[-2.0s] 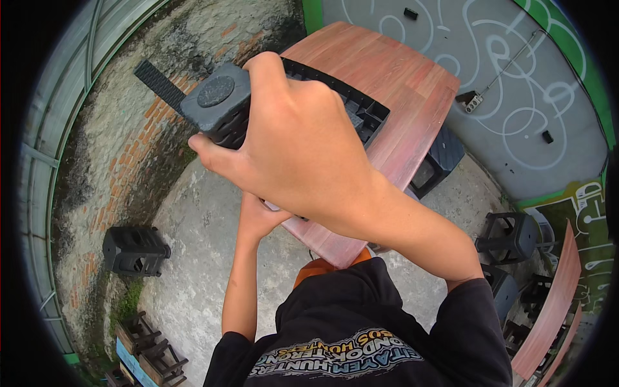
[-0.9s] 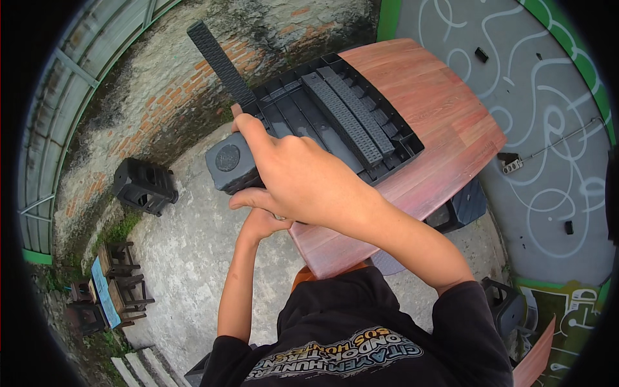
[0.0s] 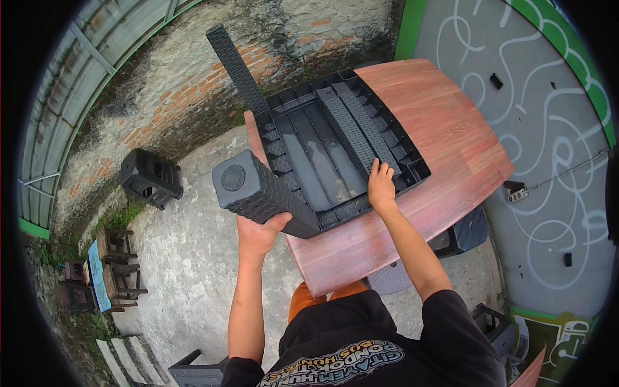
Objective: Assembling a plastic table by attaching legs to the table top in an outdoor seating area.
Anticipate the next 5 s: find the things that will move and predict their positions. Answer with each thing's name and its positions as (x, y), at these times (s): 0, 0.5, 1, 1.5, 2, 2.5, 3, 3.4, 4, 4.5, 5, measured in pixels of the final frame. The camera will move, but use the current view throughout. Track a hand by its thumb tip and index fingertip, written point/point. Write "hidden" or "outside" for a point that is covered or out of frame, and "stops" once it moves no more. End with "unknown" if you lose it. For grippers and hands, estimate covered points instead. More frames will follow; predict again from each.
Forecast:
black woven plastic table leg: (348, 131) (345, 148) (392, 308) (415, 382) (500, 331) (520, 298) (555, 302) (570, 182) (513, 117) (489, 125) (482, 126)
left hand: (288, 218)/(266, 185) (260, 283)/(229, 263) (312, 347)/(296, 331) (361, 342)/(357, 325) (407, 313)/(398, 300) (427, 314)/(416, 305) (428, 281)/(414, 273) (416, 198)/(411, 186) (464, 141)/(470, 130) (455, 148)/(467, 136) (447, 151)/(459, 138)
right hand: (368, 188)/(377, 162) (368, 178)/(384, 167) (450, 275)/(432, 270) (439, 315)/(451, 298) (465, 285)/(468, 264) (472, 265)/(475, 243) (497, 253)/(502, 228) (517, 189)/(513, 186) (533, 124)/(510, 84) (526, 120)/(499, 79) (514, 114)/(486, 73)

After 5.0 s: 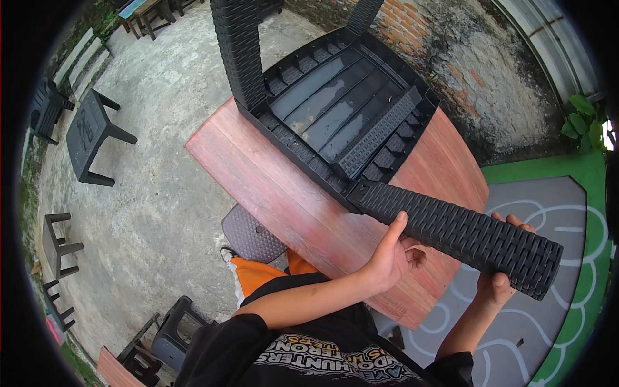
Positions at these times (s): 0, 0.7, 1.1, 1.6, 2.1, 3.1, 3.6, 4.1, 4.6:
black woven plastic table leg: (457, 234) (459, 203) (461, 193) (461, 190) (460, 209) (481, 167) (491, 67) (482, 66) (477, 64)
left hand: (399, 212)/(424, 228) (393, 190)/(422, 211) (395, 182)/(427, 202) (399, 179)/(429, 196) (396, 190)/(427, 206) (399, 208)/(411, 222) (312, 205)/(302, 184) stops
right hand: (497, 281)/(524, 221) (505, 219)/(522, 166) (513, 192)/(520, 151) (518, 193)/(523, 147) (508, 221)/(528, 171) (452, 199)/(474, 175) (486, 72)/(497, 69) (477, 75)/(487, 68) (476, 71)/(484, 64)

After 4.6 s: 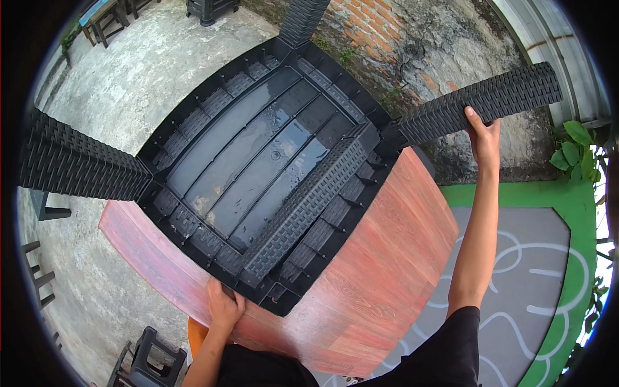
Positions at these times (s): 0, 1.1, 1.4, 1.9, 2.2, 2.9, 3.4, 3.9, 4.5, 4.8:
black woven plastic table leg: (476, 104) (466, 104) (465, 116) (456, 111) stops
black woven plastic table leg: (309, 201) (309, 201) (309, 201) (309, 201) (309, 201) (347, 210) (490, 226) (490, 247) (423, 336) (405, 343)
left hand: (236, 289)/(220, 269) (239, 292)/(224, 271) (239, 292)/(225, 272) (237, 286)/(222, 267) (233, 284)/(218, 266) (211, 290)/(197, 269) (211, 286)/(198, 266) (211, 287)/(197, 267) (248, 334)/(245, 328) (331, 364)/(334, 368)
right hand: (469, 109)/(481, 96) (469, 104)/(479, 94) (462, 117)/(475, 105) (441, 120)/(451, 115) (356, 171)/(371, 154) (358, 234)/(370, 196) (480, 266)/(502, 246) (478, 286)/(514, 260) outside/(506, 338) outside/(474, 359)

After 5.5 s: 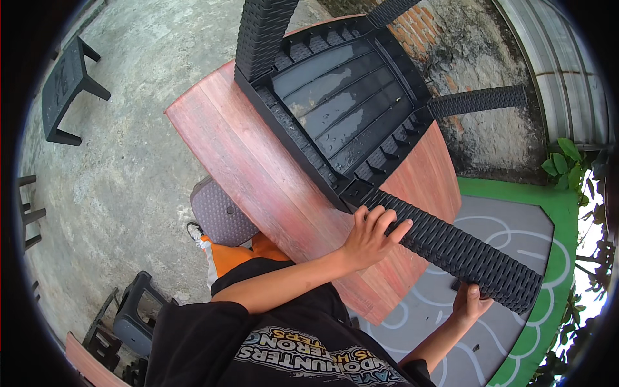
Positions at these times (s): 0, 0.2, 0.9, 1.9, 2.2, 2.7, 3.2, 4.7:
black plastic table top: (337, 108) (337, 108) (337, 108) (344, 103) (354, 105) (372, 104) (379, 106) outside
black woven plastic table leg: (477, 101) (477, 101) (477, 101) (473, 98) (480, 99) (492, 108) (500, 111) outside
black woven plastic table leg: (445, 244) (447, 240) (442, 213) (426, 208) (435, 220) (449, 240) (461, 247) outside
black woven plastic table leg: (263, 34) (263, 34) (263, 34) outside outside outside outside outside
left hand: (390, 231)/(407, 221) (385, 227)/(402, 215) (367, 215)/(376, 191) (305, 170)/(305, 169) (310, 180)/(310, 180) (320, 192)/(322, 186) (352, 209)/(355, 206) outside
right hand: (472, 289)/(491, 261) (472, 279)/(492, 251) (434, 236)/(454, 213) (390, 185)/(391, 170) (390, 191)/(396, 173) (399, 210)/(403, 193) (398, 222)/(397, 221) outside

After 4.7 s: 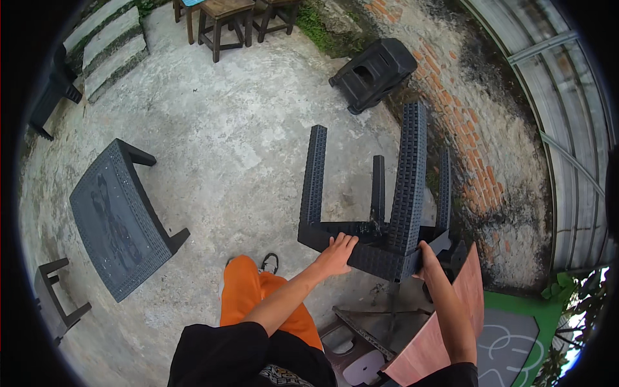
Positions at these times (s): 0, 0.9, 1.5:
black plastic table top: (372, 247) (331, 105) (354, 101)
black woven plastic table leg: (444, 189) (369, 88) (387, 72)
black woven plastic table leg: (410, 179) (343, 100) (331, 69)
black woven plastic table leg: (313, 174) (275, 57) hidden
left hand: (348, 266)/(354, 239) (321, 152)/(320, 138) (312, 100)/(310, 92)
right hand: (415, 244)/(411, 247) (385, 130)/(396, 145) (395, 192)/(396, 200)

